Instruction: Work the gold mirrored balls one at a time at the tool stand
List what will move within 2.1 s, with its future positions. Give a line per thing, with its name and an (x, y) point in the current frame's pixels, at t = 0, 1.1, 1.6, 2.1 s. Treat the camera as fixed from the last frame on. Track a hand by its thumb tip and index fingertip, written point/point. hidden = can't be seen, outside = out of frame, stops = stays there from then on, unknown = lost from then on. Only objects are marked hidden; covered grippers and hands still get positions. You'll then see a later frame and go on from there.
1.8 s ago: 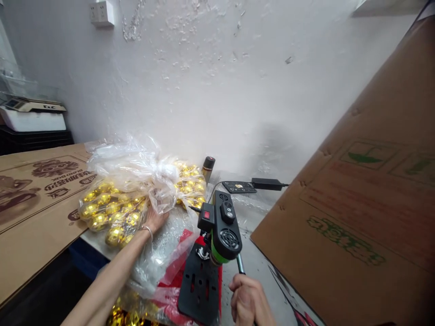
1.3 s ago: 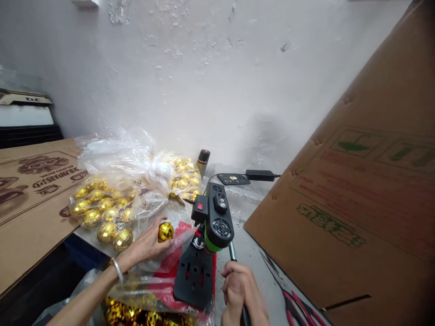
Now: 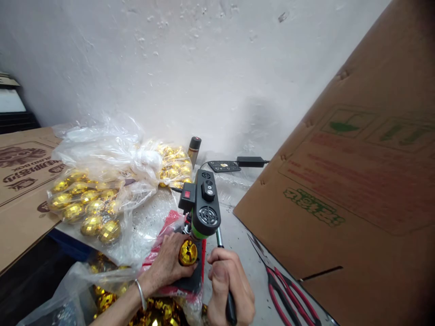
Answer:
drill press lever with black grip: (226, 276) (223, 266) (221, 264) (211, 274)
right hand: (219, 263)/(205, 279) (220, 266)/(204, 282) (221, 268)/(206, 283) (208, 274)/(200, 283)

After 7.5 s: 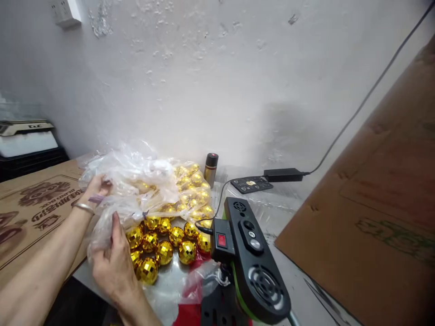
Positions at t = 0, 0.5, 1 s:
clear plastic bag of gold balls: (133, 222) (132, 233) (129, 240)
right hand: (92, 252)/(111, 212) (95, 307)/(92, 269) (140, 319)/(144, 291)

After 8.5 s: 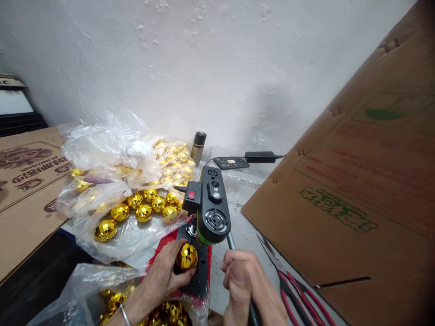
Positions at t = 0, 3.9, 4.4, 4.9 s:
gold mirrored ball: (105, 230) (105, 230) (111, 226) (127, 231)
left hand: (187, 268)/(189, 243) outside/(149, 291) (110, 228)/(109, 219) (133, 230)/(133, 219)

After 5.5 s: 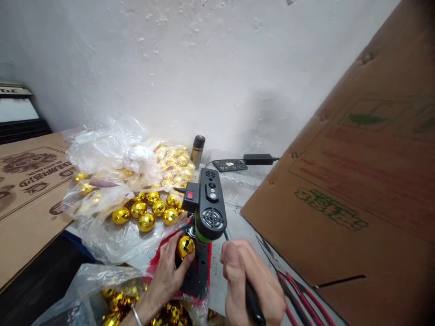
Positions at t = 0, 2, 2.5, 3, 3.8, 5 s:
gold mirrored ball: (186, 246) (197, 256) (198, 256) hidden hidden hidden
gold mirrored ball: (145, 222) (145, 222) (145, 222) (145, 221) (177, 250) (193, 256)
drill press lever with black grip: (240, 272) hidden hidden (231, 271) (236, 281) (228, 280)
left hand: (188, 250)/(181, 233) (200, 271)/(198, 248) (202, 272)/(198, 245) (144, 237)/(158, 223) (183, 249)/(180, 239) (194, 268)/(193, 245)

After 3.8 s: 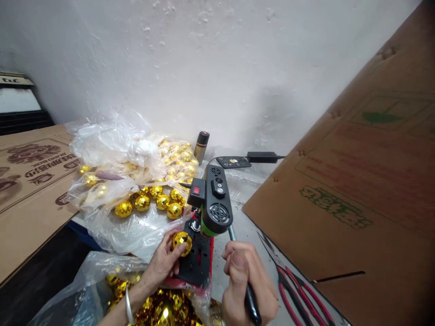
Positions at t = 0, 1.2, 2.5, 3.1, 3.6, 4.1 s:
gold mirrored ball: (181, 243) (196, 249) (197, 251) hidden hidden hidden
drill press lever with black grip: (242, 272) (234, 271) (223, 275) hidden hidden hidden
left hand: (187, 242)/(183, 232) (196, 260)/(195, 239) (197, 262)/(197, 238) (187, 304)/(192, 289) (173, 246)/(174, 249) (179, 216)/(176, 203)
right hand: (233, 251)/(223, 270) (230, 265)/(215, 280) (220, 270)/(207, 282) unknown

